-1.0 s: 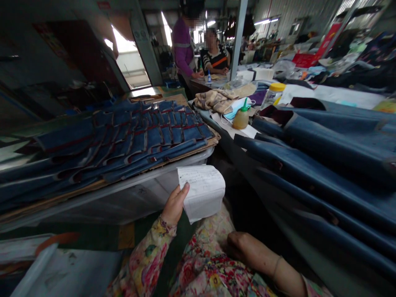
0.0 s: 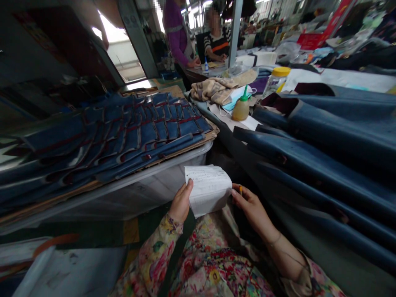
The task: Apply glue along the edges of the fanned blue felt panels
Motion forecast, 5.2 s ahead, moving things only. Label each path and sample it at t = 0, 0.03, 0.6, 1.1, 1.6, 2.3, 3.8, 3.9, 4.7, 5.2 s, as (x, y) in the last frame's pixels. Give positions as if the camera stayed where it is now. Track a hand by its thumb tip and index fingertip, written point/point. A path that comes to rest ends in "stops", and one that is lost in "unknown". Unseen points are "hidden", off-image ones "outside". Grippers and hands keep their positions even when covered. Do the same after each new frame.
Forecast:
white handwritten notepad: (208, 189) (208, 189) (210, 190) (211, 190) (211, 191) (213, 197) (217, 206) stops
orange pen: (241, 190) (240, 191) (237, 192) (238, 192) (238, 193) (238, 193) (238, 220) stops
left hand: (191, 180)/(198, 176) (192, 181)/(198, 176) (192, 182)/(196, 178) (193, 182)/(198, 177) (192, 183)/(199, 180) (201, 191)/(203, 196) (204, 219)/(200, 225) (205, 220)/(200, 226) (211, 226)/(206, 218) (211, 225)/(206, 219)
right hand: (231, 191)/(228, 189) (231, 191)/(228, 190) (230, 193)/(233, 201) (230, 193)/(231, 200) (231, 194)/(233, 202) (231, 193)/(233, 200) (232, 221)/(235, 228) stops

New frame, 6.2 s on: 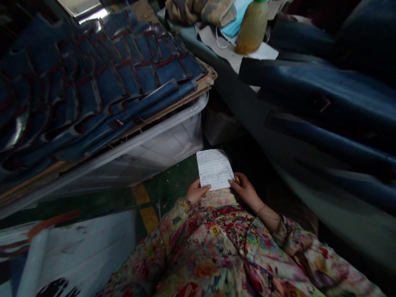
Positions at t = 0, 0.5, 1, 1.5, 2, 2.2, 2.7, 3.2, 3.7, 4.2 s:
orange pen: (237, 179) (240, 178) (225, 178) (225, 179) (225, 179) (224, 179) (226, 179) (227, 177) (250, 174) (245, 173)
left hand: (212, 187)/(209, 181) (212, 187)/(209, 182) (212, 185)/(210, 181) (211, 185)/(210, 180) (212, 185)/(210, 179) (213, 185)/(210, 179) (213, 185)/(210, 179) (213, 184)/(209, 180) (207, 179)/(204, 171) (208, 179)/(206, 171)
right hand: (230, 181)/(232, 176) (240, 171)/(232, 180) (219, 179)/(219, 182) (220, 181)/(219, 183) (220, 181)/(219, 184) (220, 181)/(219, 184) (220, 180)/(220, 183) (222, 179)/(222, 182) (244, 172)/(238, 170) (233, 177)/(232, 174)

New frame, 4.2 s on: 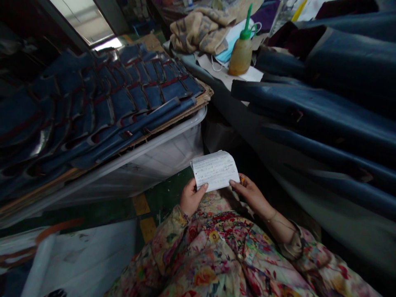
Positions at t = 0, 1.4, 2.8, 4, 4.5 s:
left hand: (208, 185)/(206, 177) (215, 185)/(207, 175) stops

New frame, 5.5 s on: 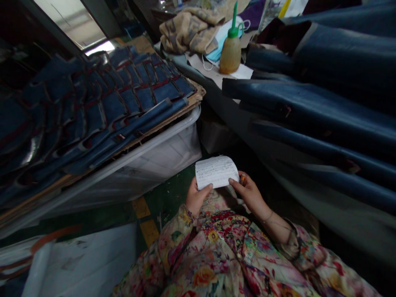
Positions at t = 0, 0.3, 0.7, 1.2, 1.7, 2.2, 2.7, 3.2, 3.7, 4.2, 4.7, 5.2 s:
white handwritten notepad: (216, 172) (216, 172) (216, 173) (215, 174) (210, 173) (208, 173) stops
orange pen: (242, 178) (242, 178) (242, 178) (240, 179) (236, 184) (241, 186) (228, 184) (226, 184) (226, 184) (226, 184) (226, 184) (230, 192)
right hand: (231, 179)/(232, 175) (230, 179)/(232, 175) (229, 180)/(231, 176) (229, 182)/(230, 176) (224, 187)/(226, 181) (240, 180)/(229, 187) (222, 185)/(222, 187) (220, 185)/(220, 188) (219, 186)/(220, 188) (219, 185)/(220, 187) (220, 185)/(220, 188) (222, 192)/(222, 193)

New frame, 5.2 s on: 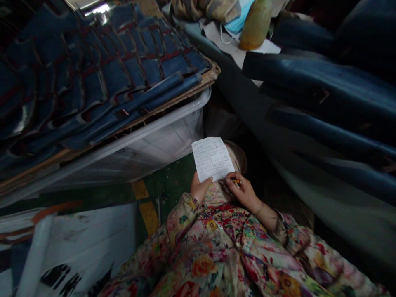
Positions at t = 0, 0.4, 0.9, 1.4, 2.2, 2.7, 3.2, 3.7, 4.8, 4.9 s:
orange pen: (235, 181) (229, 178) (227, 177) (227, 175) (228, 178) (230, 179) (229, 181) (227, 179) (244, 172) (247, 172)
right hand: (227, 181)/(226, 182) (224, 177)/(222, 178) (221, 177)/(221, 179) (222, 176)/(221, 178) (222, 178)/(221, 179) (223, 179)/(222, 182) (223, 182)/(221, 182) (221, 179)/(219, 179) (240, 171)/(238, 178) (242, 170)/(238, 176)

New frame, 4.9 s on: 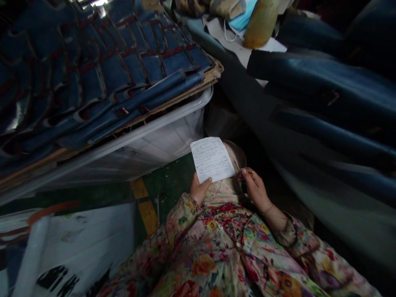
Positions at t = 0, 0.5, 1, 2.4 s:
orange pen: (249, 173) (244, 173) (240, 174) (238, 174)
right hand: (244, 171)/(240, 177) (237, 173)/(235, 173) (233, 175)/(231, 174) (231, 174)/(231, 176)

